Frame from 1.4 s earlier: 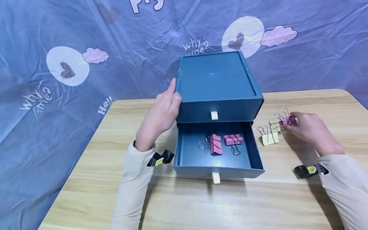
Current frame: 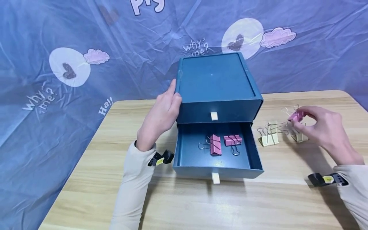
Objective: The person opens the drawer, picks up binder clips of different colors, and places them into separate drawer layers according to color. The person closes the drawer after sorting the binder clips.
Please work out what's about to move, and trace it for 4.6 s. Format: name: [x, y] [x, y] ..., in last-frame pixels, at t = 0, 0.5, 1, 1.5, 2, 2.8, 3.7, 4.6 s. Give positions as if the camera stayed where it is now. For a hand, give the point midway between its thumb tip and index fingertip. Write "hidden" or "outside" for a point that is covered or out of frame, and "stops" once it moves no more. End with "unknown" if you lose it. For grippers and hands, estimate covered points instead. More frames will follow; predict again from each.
pink binder clip: [296, 117] [289, 121] [281, 132] [274, 136] [271, 137] [259, 144] [215, 147] [198, 151]
right hand: [302, 115] [294, 120] [287, 129] [278, 135] [272, 136] [260, 142] [214, 146] [198, 152]

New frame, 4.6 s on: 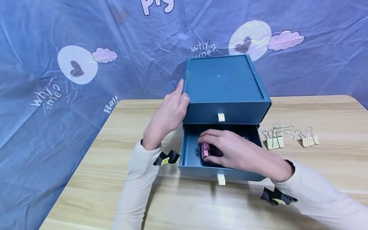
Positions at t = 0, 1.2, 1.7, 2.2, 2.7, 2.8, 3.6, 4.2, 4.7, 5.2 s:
blue drawer with white pull tab: [222, 169] [222, 169] [222, 169] [222, 169] [224, 164] [224, 163] [222, 146] [222, 135] [222, 131] [222, 130]
right hand: [204, 153] [231, 179] [226, 210] [219, 196] [221, 187] [221, 186] [220, 160] [219, 145] [218, 137] [217, 141]

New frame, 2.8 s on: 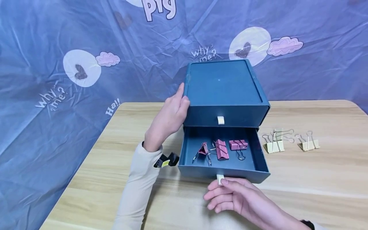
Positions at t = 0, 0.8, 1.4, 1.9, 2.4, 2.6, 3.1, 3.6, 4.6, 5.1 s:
blue drawer with white pull tab: [223, 165] [221, 148] [221, 138] [221, 134] stops
blue drawer with white pull tab: hidden hidden hidden [219, 147] [219, 147] [219, 147] [218, 147] [218, 149] [220, 173] [219, 175]
right hand: [220, 188] [219, 163] [218, 148] [218, 140] [217, 144] [211, 157] [214, 152] [214, 155] [217, 192] [216, 196]

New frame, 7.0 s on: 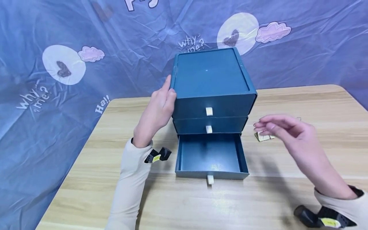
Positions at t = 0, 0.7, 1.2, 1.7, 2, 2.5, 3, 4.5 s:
pale yellow binder clip: [263, 136] [263, 134] [259, 135] [256, 135] [258, 135] [258, 134] [259, 131] [271, 140]
right hand: [268, 124] [270, 128] [263, 135] [259, 135] [260, 136] [262, 134] [263, 131] [271, 141]

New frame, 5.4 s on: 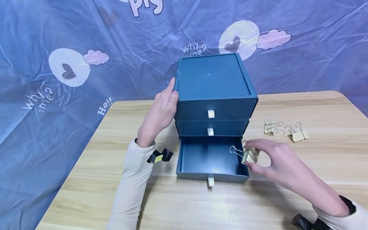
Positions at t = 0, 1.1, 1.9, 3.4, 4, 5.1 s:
pale yellow binder clip: [250, 156] [241, 160] [234, 161] [226, 157] [226, 155] [229, 156]
right hand: [250, 156] [239, 162] [234, 163] [225, 157] [225, 156] [235, 158]

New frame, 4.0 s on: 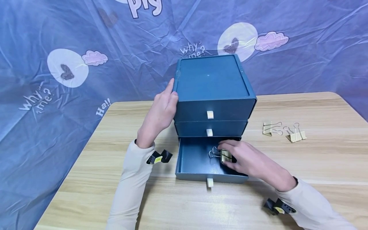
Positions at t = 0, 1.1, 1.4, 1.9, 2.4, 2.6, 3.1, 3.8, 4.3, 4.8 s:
right hand: [224, 156] [234, 159] [238, 158] [268, 132] [276, 129] [274, 130] [273, 130] [269, 127] stops

